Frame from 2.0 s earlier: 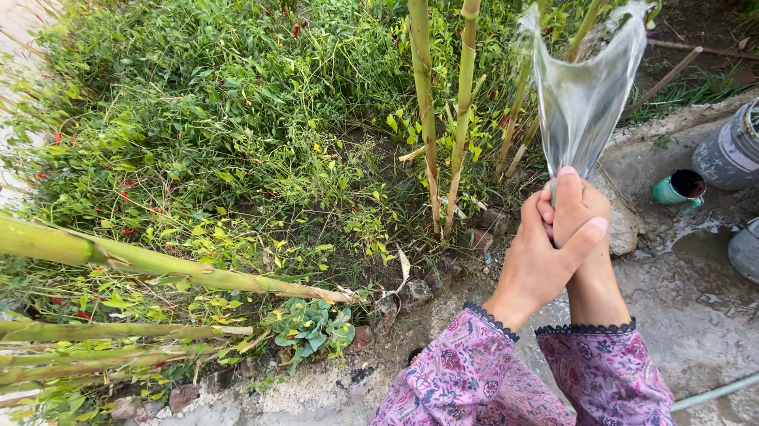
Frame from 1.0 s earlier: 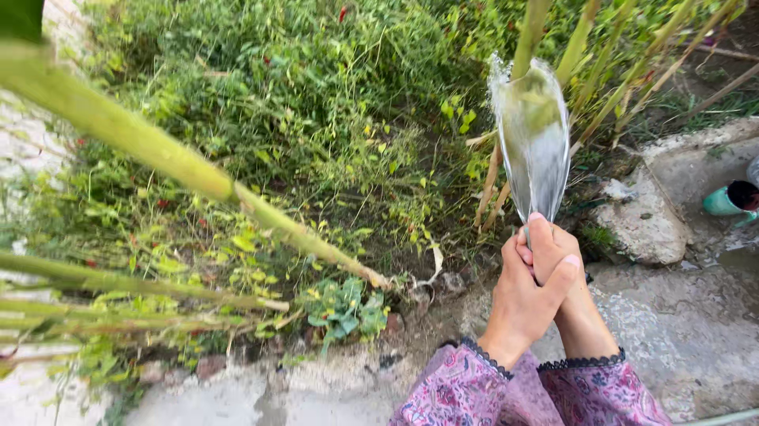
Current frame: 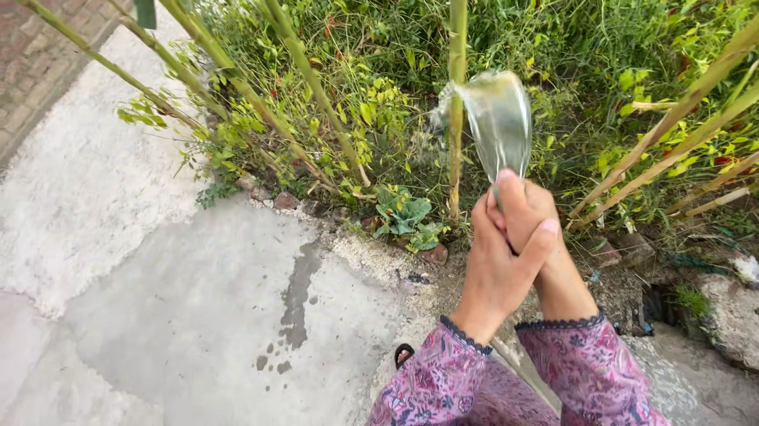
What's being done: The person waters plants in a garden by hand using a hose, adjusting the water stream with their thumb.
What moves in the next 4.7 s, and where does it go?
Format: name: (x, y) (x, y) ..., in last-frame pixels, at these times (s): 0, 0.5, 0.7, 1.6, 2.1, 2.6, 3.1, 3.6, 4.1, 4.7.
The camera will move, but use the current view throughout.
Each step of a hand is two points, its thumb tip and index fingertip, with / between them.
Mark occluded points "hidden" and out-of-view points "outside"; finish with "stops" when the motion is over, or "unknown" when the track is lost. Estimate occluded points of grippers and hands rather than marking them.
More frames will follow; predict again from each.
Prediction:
grey-green garden hose: (499, 207) (486, 203) (483, 198) (485, 243) (481, 241) (473, 236) (477, 232) (479, 229) (482, 230) (483, 236)
left hand: (549, 230)/(492, 189) (523, 230)/(478, 191) (518, 229)/(474, 190) (512, 257)/(481, 244) (513, 261)/(476, 235) (504, 254)/(471, 230) (504, 255)/(470, 226) (504, 250)/(472, 230) (508, 251)/(477, 228) (513, 257)/(478, 231)
right hand: (504, 174)/(498, 210) (495, 174)/(483, 202) (493, 171)/(481, 199) (492, 223)/(483, 246) (486, 219)/(479, 243) (479, 211)/(473, 237) (485, 210)/(476, 233) (486, 207)/(478, 229) (490, 208)/(481, 229) (488, 212)/(481, 237)

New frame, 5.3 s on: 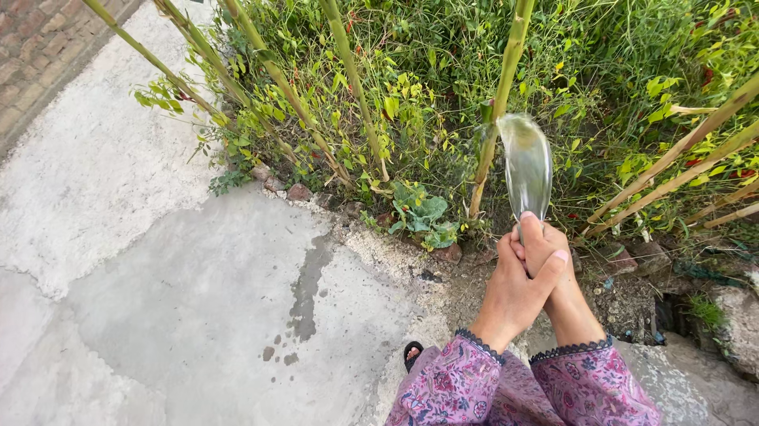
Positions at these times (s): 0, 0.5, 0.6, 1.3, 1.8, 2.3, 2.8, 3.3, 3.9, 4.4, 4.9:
grey-green garden hose: (522, 239) (519, 244) (523, 246) (523, 244) (516, 238) (519, 237) (519, 237) (516, 239) (521, 238) (521, 243) (502, 266)
left hand: (563, 258)/(518, 236) (558, 262)/(514, 242) (562, 265)/(519, 243) (563, 266)/(517, 243) (554, 263)/(512, 231) (559, 263)/(515, 230) (558, 264)/(515, 233) (555, 263)/(512, 233) (562, 263)/(519, 234) (562, 268)/(517, 237) (539, 287)/(498, 260)
right hand: (526, 215)/(517, 241) (522, 221)/(513, 246) (527, 223)/(517, 247) (528, 222)/(519, 247) (522, 214)/(511, 239) (525, 214)/(515, 240) (525, 216)/(514, 241) (520, 216)/(510, 240) (527, 216)/(516, 242) (526, 221)/(517, 245) (504, 241)/(497, 266)

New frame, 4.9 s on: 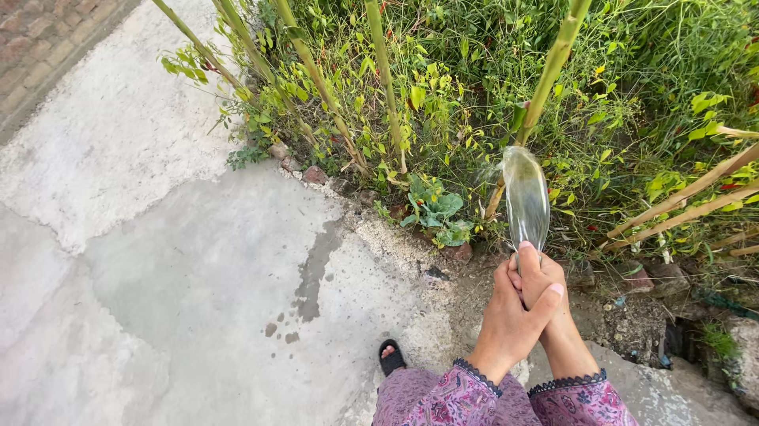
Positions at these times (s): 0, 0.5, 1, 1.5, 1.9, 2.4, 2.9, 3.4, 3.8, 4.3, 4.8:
grey-green garden hose: (519, 270) (442, 291) (336, 250) (261, 194) (126, 146) (146, 132) (230, 147) (274, 124) (274, 112) (267, 99) (278, 106)
left hand: (558, 293)/(516, 263) (444, 302)/(457, 311) (346, 263)/(342, 283) (271, 205)/(271, 227) (145, 160)/(147, 179) (164, 146)/(171, 160) (227, 152)/(247, 172) (269, 121)/(293, 121) (270, 110)/(290, 114) (259, 100)/(279, 103) (263, 102)/(288, 108)
right hand: (524, 245)/(514, 269) (462, 222)/(447, 243) (356, 185)/(341, 202) (277, 132)/(265, 149) (129, 86)/(120, 103) (147, 76)/(141, 93) (243, 95)/(235, 113) (284, 106)/(274, 123) (284, 96)/(274, 115) (280, 85)/(268, 104) (292, 97)/(282, 114)

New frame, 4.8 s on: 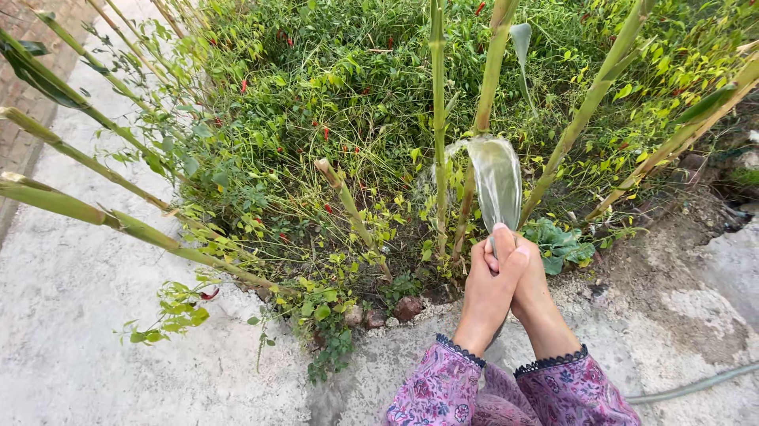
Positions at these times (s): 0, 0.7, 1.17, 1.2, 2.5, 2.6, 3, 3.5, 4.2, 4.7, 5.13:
grey-green garden hose: (495, 250) (490, 238) (488, 242) (488, 243) (494, 247) (493, 248) (489, 246) (489, 249) (486, 251) (504, 254) (557, 250)
left hand: (521, 255)/(499, 244) (518, 239)/(495, 235) (518, 243)/(493, 238) (518, 243)/(493, 238) (521, 250)/(490, 240) (520, 250)/(489, 239) (517, 250)/(488, 241) (517, 250)/(488, 243) (511, 252)/(486, 246) (532, 258)/(503, 250) (590, 259)/(556, 243)
right hand: (497, 230)/(492, 255) (492, 219)/(488, 242) (487, 222)/(486, 249) (487, 222)/(487, 249) (494, 225)/(489, 250) (493, 225)/(488, 250) (488, 224)/(488, 253) (490, 225)/(488, 255) (488, 229)/(485, 256) (508, 232)/(500, 258) (566, 225)/(551, 251)

